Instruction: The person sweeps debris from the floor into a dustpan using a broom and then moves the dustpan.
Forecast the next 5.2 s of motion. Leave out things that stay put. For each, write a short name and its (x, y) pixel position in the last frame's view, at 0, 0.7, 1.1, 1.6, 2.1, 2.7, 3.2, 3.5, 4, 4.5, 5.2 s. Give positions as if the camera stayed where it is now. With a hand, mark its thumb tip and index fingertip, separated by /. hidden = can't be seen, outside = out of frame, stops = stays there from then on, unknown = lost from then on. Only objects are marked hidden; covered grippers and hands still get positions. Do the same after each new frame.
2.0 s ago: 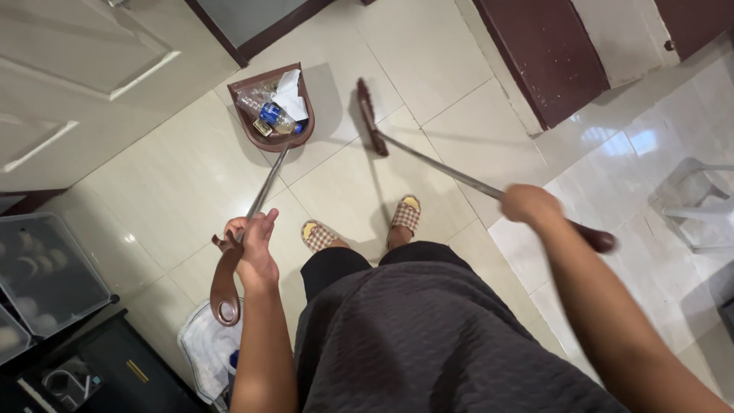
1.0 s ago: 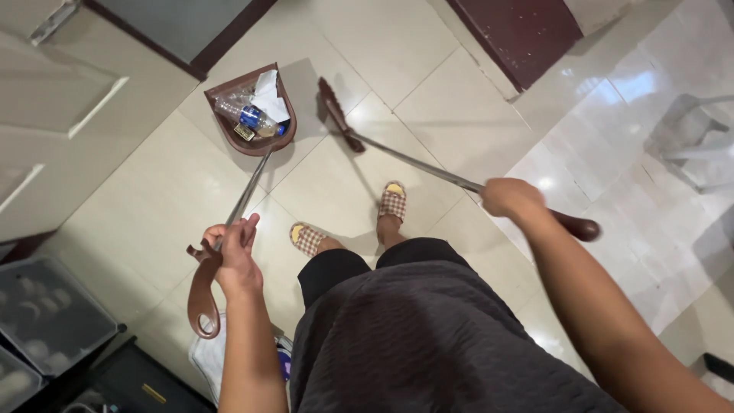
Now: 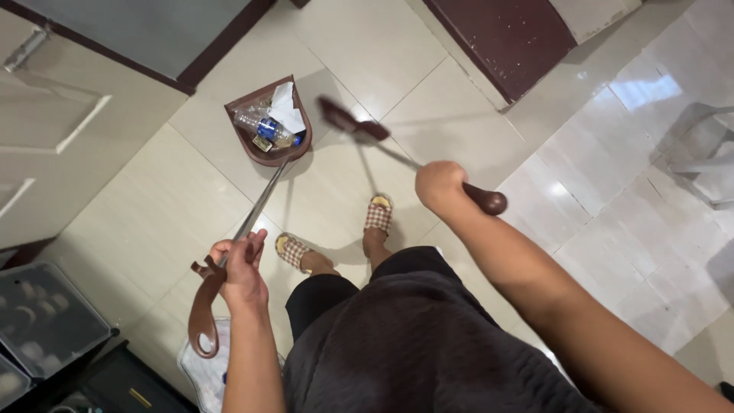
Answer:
brown broom with metal handle: (399, 157) (528, 178) (449, 188) (543, 264) (453, 236) (498, 311) (486, 300) (439, 275) (528, 366) (577, 387) (584, 303)
brown long-handled dustpan: (272, 133) (303, 119) (336, 108) (366, 107) (353, 111) (369, 117) (393, 145) (416, 149) (482, 177) (570, 227) (564, 212)
left hand: (243, 239)/(234, 245) (258, 218)/(249, 224) (281, 196)/(271, 203) (293, 177)/(283, 180) (285, 183)/(273, 188) (290, 176)/(278, 179) (308, 191)/(297, 192) (328, 187)/(315, 188) (394, 210)/(383, 208) (481, 250)/(472, 250) (479, 266)/(470, 265)
right hand: (443, 182)/(445, 181) (547, 204)/(547, 204) (478, 224)/(478, 223) (564, 308)/(561, 309) (470, 280)/(469, 279) (503, 370)/(499, 371) (481, 331)/(485, 331) (446, 333)/(446, 331) outside outside (580, 330)/(580, 328)

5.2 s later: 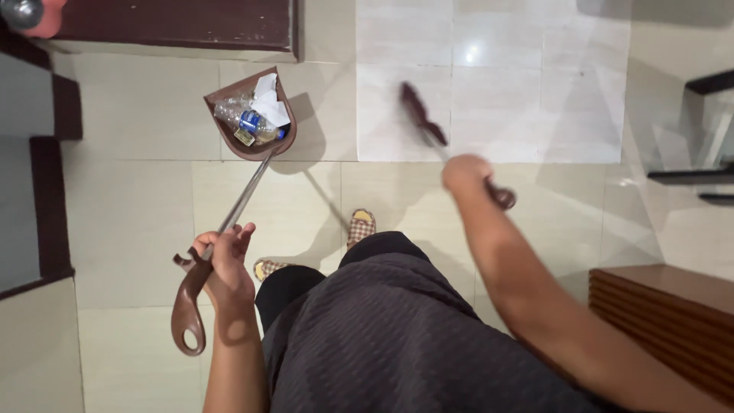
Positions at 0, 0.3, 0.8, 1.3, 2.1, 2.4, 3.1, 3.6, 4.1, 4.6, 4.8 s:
brown broom with metal handle: (442, 151) (368, 181) (472, 150) (381, 183) (298, 244) (334, 222) (225, 245) (259, 248) (224, 242) (256, 259) (234, 250)
brown long-handled dustpan: (253, 126) (224, 145) (173, 196) (141, 283) (65, 391) (56, 400) outside outside outside outside outside
left hand: (228, 232)/(220, 237) (205, 240)/(198, 248) (181, 294)/(177, 305) (173, 370)/(167, 383) outside outside outside outside outside outside outside
right hand: (456, 176)/(460, 172) (410, 206)/(412, 206) (519, 166)/(522, 167) (411, 185)/(415, 183) (352, 249)/(362, 242) (362, 228)/(371, 222) (269, 243)/(285, 235) (278, 252)/(290, 241) (276, 241)/(281, 237) (282, 253)/(294, 253) (270, 244)/(282, 240)

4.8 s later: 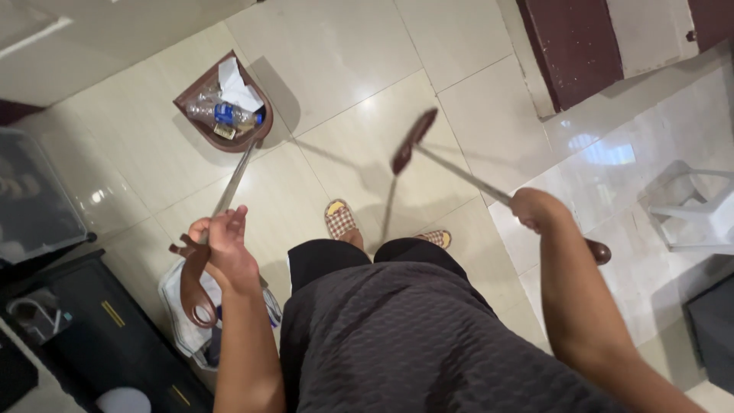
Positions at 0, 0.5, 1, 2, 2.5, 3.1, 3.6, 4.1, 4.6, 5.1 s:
brown broom with metal handle: (474, 180) (413, 181) (313, 216) (315, 157) (388, 88) (329, 75) (138, 108) (275, 77) (398, 83) (354, 10)
brown long-handled dustpan: (227, 116) (161, 129) (138, 210) (201, 201) (217, 182) (123, 159) outside outside (110, 51) (193, 35)
left hand: (221, 212)/(213, 222) (187, 253)/(186, 262) (186, 332)/(188, 343) (293, 315)/(294, 325) (289, 285)/(290, 294) (197, 269)/(197, 277) (91, 288)/(92, 299) (70, 251)/(70, 261) (144, 191)/(143, 203) (224, 168)/(218, 178)
right hand: (519, 215)/(521, 221) (474, 203)/(486, 205) (365, 207)/(367, 202) (364, 138)/(367, 136) (450, 71)/(475, 77) (396, 60)/(418, 64) (181, 90)/(209, 88) (336, 80)/(363, 94) (456, 97)/(477, 115) (400, 41)/(408, 59)

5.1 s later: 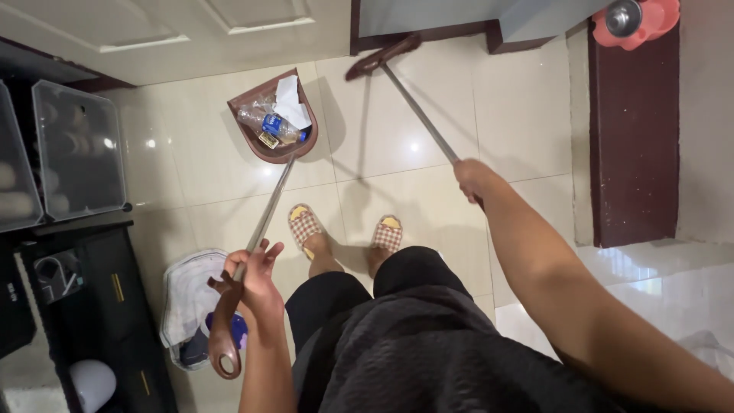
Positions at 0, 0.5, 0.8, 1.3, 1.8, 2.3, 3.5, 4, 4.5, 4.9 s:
brown broom with metal handle: (427, 122) (478, 201) (466, 115) (468, 188) (485, 127) (488, 193) (544, 207) (594, 220) (469, 235) (502, 228)
brown long-handled dustpan: (276, 128) (305, 120) (319, 117) (348, 123) (368, 119) (378, 113) (365, 143) (360, 165) (349, 180) (334, 175)
left hand: (258, 251)/(250, 257) (279, 234)/(270, 242) (291, 233)/(284, 239) (308, 227)/(299, 230) (325, 223)/(316, 227) (333, 205)/(321, 208) (322, 228)/(311, 233) (304, 241)/(292, 242) (286, 230)/(272, 231) (284, 213)/(274, 209)
right hand: (459, 161)/(461, 180) (523, 250)/(526, 276) (496, 162)/(492, 182) (490, 247)/(488, 268) (501, 178)/(501, 200) (499, 248)/(495, 269) (581, 247)/(591, 235) (623, 260)/(624, 262) (494, 286)/(505, 276) (520, 274)/(521, 277)

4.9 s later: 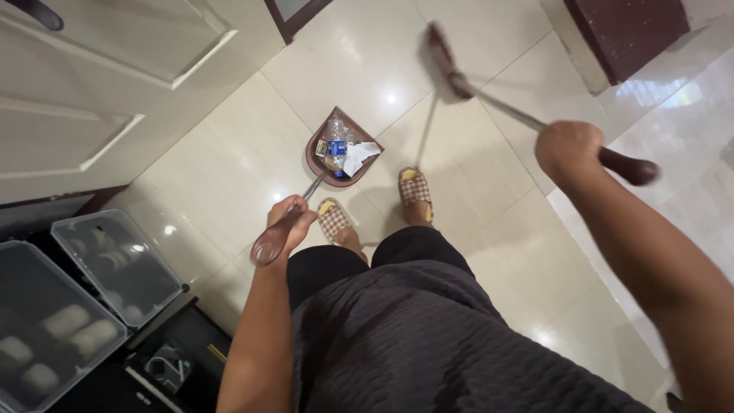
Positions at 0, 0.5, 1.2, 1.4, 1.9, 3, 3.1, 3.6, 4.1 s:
brown broom with metal handle: (516, 115) (426, 158) (426, 121) (400, 158) (471, 130) (391, 130) (379, 153) (447, 141) (428, 166)
brown long-handled dustpan: (338, 155) (332, 156) (319, 160) (318, 160) (308, 170) (287, 180) (287, 181) (283, 182) (277, 192)
left hand: (315, 213)/(305, 215) (323, 174)/(317, 178) (299, 190)/(296, 192) (298, 182)/(296, 185) (274, 210)/(269, 215) (258, 217)/(255, 222) (257, 216)/(254, 221) (246, 231)/(240, 237) (248, 238)/(243, 239)
right hand: (557, 146)/(559, 149) (475, 185)/(479, 187) (455, 157)/(460, 156) (447, 184)/(453, 188) (518, 157)/(529, 164) (426, 161)/(430, 158) (421, 179)/(425, 178) (495, 163)/(516, 172) (461, 193)/(465, 192)

